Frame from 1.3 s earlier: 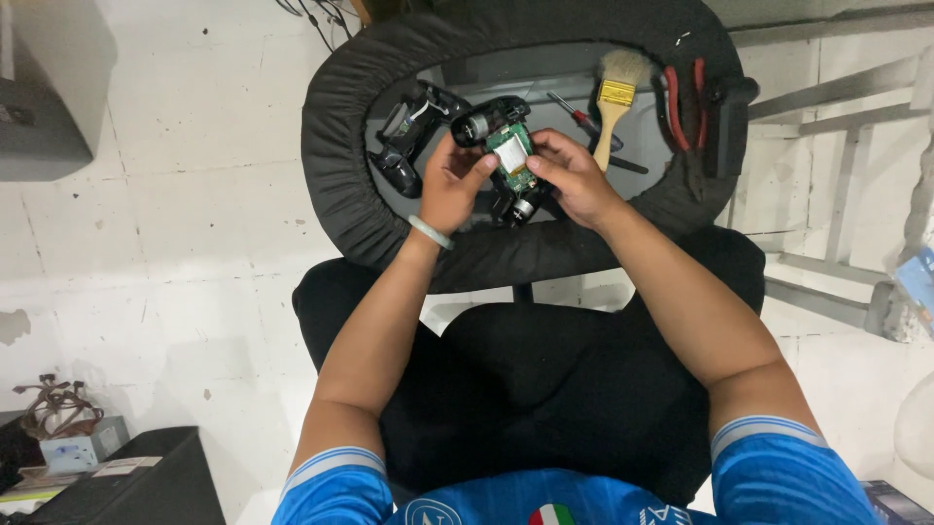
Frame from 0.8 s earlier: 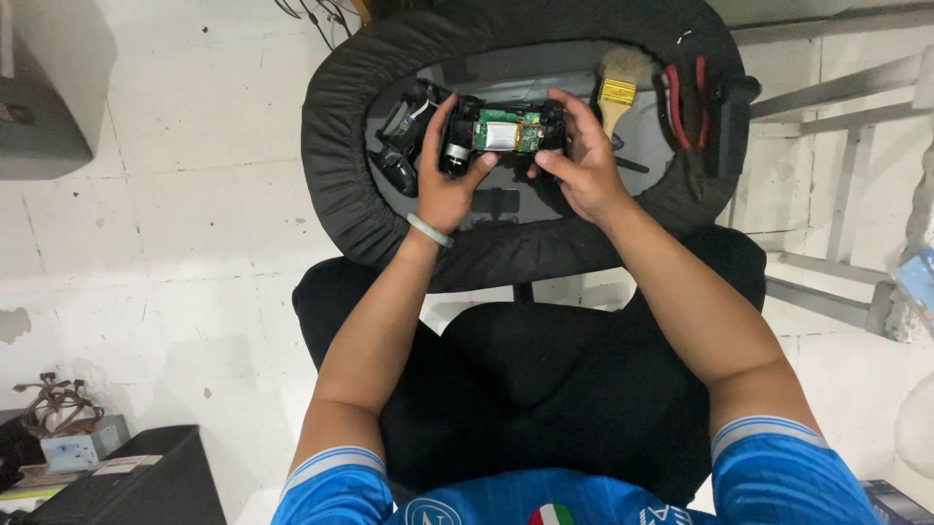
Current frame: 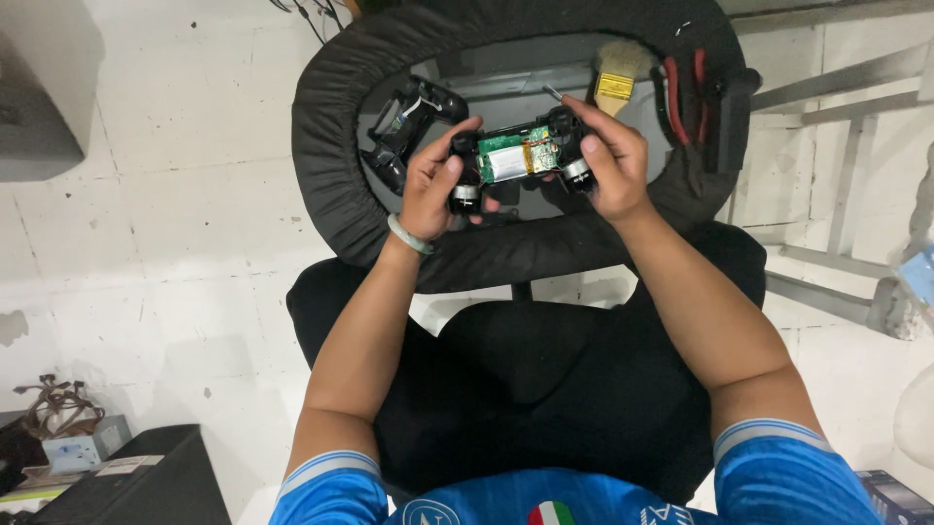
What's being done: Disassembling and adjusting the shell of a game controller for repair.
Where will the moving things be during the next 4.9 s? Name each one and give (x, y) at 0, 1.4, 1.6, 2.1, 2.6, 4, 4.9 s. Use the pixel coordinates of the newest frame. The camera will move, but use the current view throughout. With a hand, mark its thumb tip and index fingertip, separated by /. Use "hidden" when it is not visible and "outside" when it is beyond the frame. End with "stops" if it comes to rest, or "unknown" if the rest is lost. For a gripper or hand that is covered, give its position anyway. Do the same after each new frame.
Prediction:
opened black game controller with exposed green circuit board and wired motors: (517, 156) (501, 155) (501, 155) (521, 163) (526, 211) (516, 237) (513, 278)
left hand: (461, 160)/(477, 120) (448, 169)/(458, 127) (445, 172)/(455, 127) (456, 203)/(489, 146) (520, 247)/(532, 192) (491, 218)/(512, 235) (494, 270)/(509, 281)
right hand: (586, 138)/(568, 102) (553, 156)/(552, 155) (556, 154)/(552, 153) (607, 130)/(586, 119) (575, 196)/(550, 151) (542, 203)/(550, 199) (530, 247)/(530, 242)

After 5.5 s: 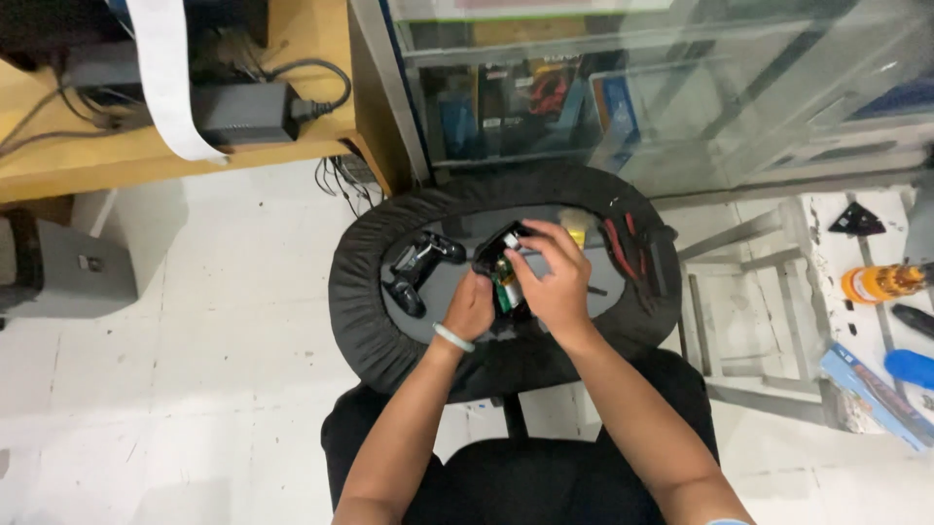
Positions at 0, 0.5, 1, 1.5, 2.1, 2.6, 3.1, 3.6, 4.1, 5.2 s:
opened black game controller with exposed green circuit board and wired motors: (505, 277) (528, 249) (532, 242) (534, 241) (526, 281) (541, 272) (542, 259) (537, 271) (529, 244) (536, 209)
left hand: (478, 272)/(492, 243) (501, 227)/(532, 193) (496, 198)/(532, 181) (490, 211)/(530, 196) (480, 194)/(538, 206) (482, 219)/(541, 210) (501, 243)/(547, 214) (469, 214)/(535, 210) (504, 264)/(493, 203) (496, 236)/(480, 206)
right hand: (508, 245)/(517, 238) (537, 222)/(552, 211) (547, 200)/(556, 192) (555, 212)/(562, 200) (564, 232)/(561, 198) (563, 238)/(569, 229) (572, 232)/(583, 233) (607, 202)/(603, 196) (566, 211)/(571, 169) (581, 204)/(565, 187)

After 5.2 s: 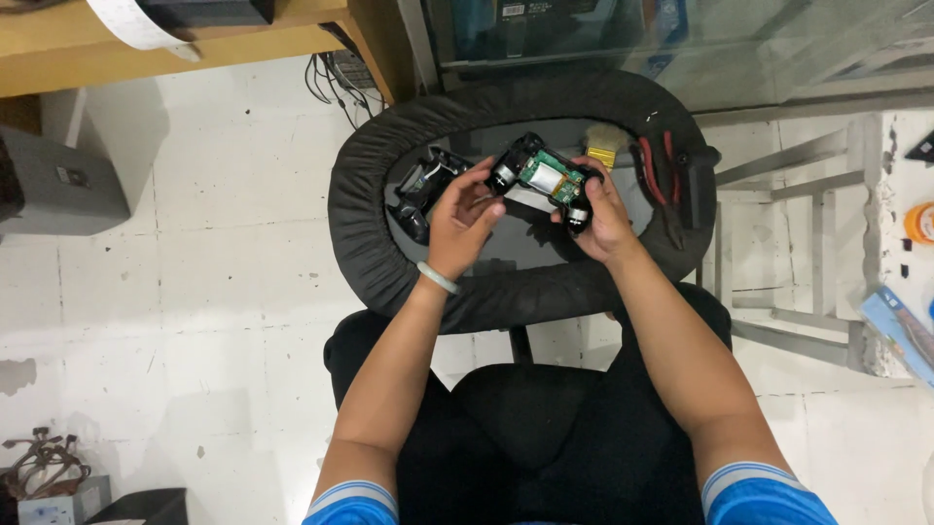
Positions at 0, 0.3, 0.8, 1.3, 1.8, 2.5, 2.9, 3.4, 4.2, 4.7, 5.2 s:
opened black game controller with exposed green circuit board and wired motors: (544, 179) (531, 191) (534, 223) (538, 219) (533, 220) (530, 226) (550, 223) (552, 236) (529, 214) stops
left hand: (502, 206)/(487, 175) (488, 192)/(479, 172) (509, 205)/(499, 195) (518, 206)/(521, 187) (517, 206)/(511, 187) (511, 204)/(503, 194) (510, 208)/(500, 187) (528, 224)/(512, 179) (499, 197)/(482, 168) (533, 225)/(478, 165) (531, 228)/(482, 164)
right hand: (590, 176)/(574, 160) (594, 211)/(559, 178) (566, 219)/(529, 176) (572, 215)/(537, 173) (560, 225)/(541, 184) (548, 225)/(534, 182) (584, 189)/(540, 172) (577, 194)/(546, 190) (550, 215)/(540, 183) (549, 215)/(542, 188) (545, 218)/(550, 193)

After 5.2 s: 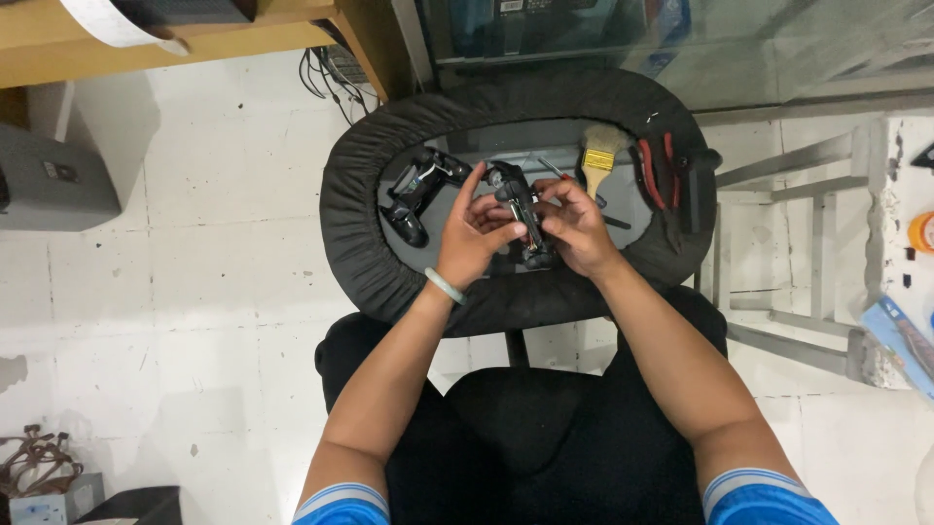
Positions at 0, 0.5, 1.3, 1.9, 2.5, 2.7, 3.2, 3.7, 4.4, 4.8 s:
opened black game controller with exposed green circuit board and wired motors: (522, 214) (515, 212) (533, 231) (541, 222) (545, 217) (543, 225) (539, 237) (534, 238) (527, 246) (510, 270)
left hand: (527, 233)/(477, 166) (525, 223)/(461, 165) (513, 235)/(495, 177) (519, 246)/(490, 199) (509, 256)/(501, 190) (502, 256)/(505, 201) (507, 265)/(518, 213) (506, 260)/(517, 213) (524, 267)/(521, 215) (524, 277)/(528, 221)
right hand: (541, 223)/(547, 197) (522, 233)/(531, 191) (576, 193)/(530, 209) (567, 234)/(576, 191) (581, 218)/(571, 196) (574, 234)/(579, 216) (514, 242)/(527, 238) (519, 244)/(533, 244) (519, 241)/(537, 248) (529, 246)/(536, 253)

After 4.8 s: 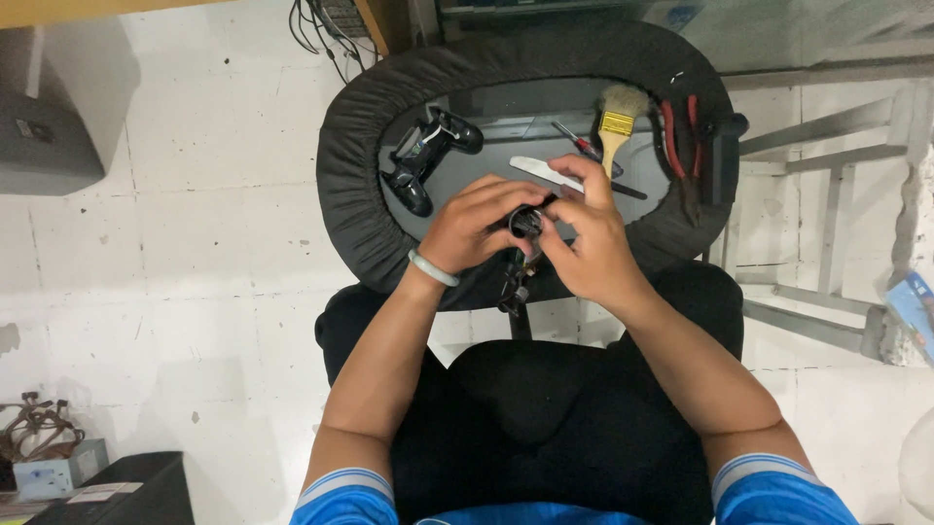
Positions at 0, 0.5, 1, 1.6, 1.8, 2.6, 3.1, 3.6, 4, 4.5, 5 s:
opened black game controller with exposed green circuit board and wired motors: (522, 245) (535, 221) (530, 216) (527, 205) (526, 202) (529, 208) (533, 216) (532, 208) (505, 177) stops
left hand: (538, 252)/(545, 192) (532, 231)/(520, 175) (516, 220)/(502, 166) (503, 214)/(486, 162) (501, 211)/(482, 161) (510, 215)/(492, 163) (527, 221)/(505, 164) (520, 198)/(496, 151) (475, 162)/(445, 123) (472, 186)/(480, 166) (479, 170)/(479, 150)
right hand: (543, 219)/(551, 227) (552, 210)/(557, 226) (545, 219)/(547, 214) (550, 210)/(543, 193) (554, 206)/(546, 191) (550, 199)/(540, 186) (549, 201)/(548, 192) (558, 187)/(551, 177) (532, 231)/(543, 197) (509, 229)/(518, 225) (512, 229)/(522, 218)

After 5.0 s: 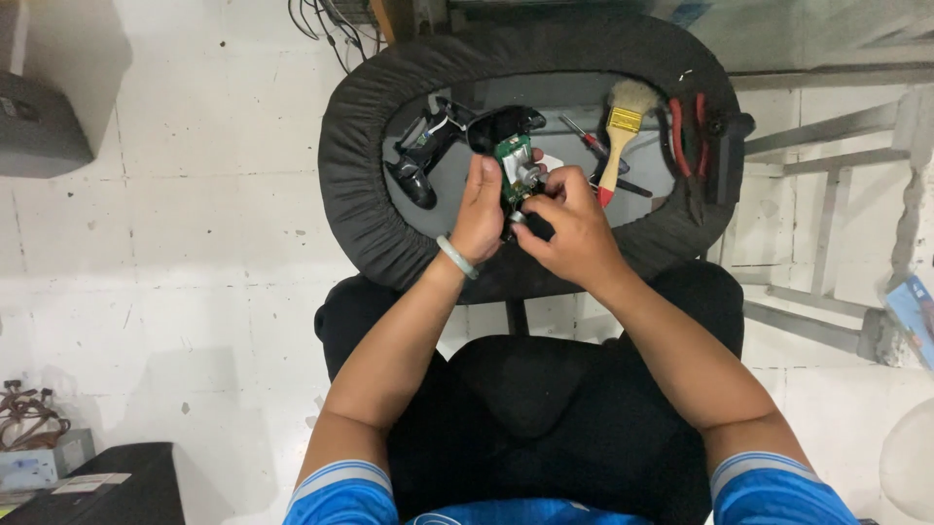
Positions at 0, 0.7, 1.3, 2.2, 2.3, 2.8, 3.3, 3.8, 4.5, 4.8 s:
opened black game controller with exposed green circuit board and wired motors: (515, 166) (516, 166) (516, 166) (515, 168) (517, 169) (518, 168) (506, 169) (527, 162) (543, 160) (553, 156)
left hand: (486, 161)/(485, 142) (499, 158)/(494, 136) (487, 155)/(482, 145) (490, 156)/(489, 139) (493, 148)/(492, 128) (494, 143)/(485, 136) (479, 156)/(488, 131) (500, 149)/(519, 134) (529, 172)/(508, 147) (525, 177)/(508, 135)
right hand: (517, 222)/(528, 211) (521, 221)/(530, 217) (541, 207)/(542, 213) (554, 201)/(544, 211) (561, 192)/(553, 209) (552, 174)/(558, 190) (558, 171)/(527, 172) (539, 183)/(547, 147) (591, 147)/(554, 152) (629, 135)/(559, 155)

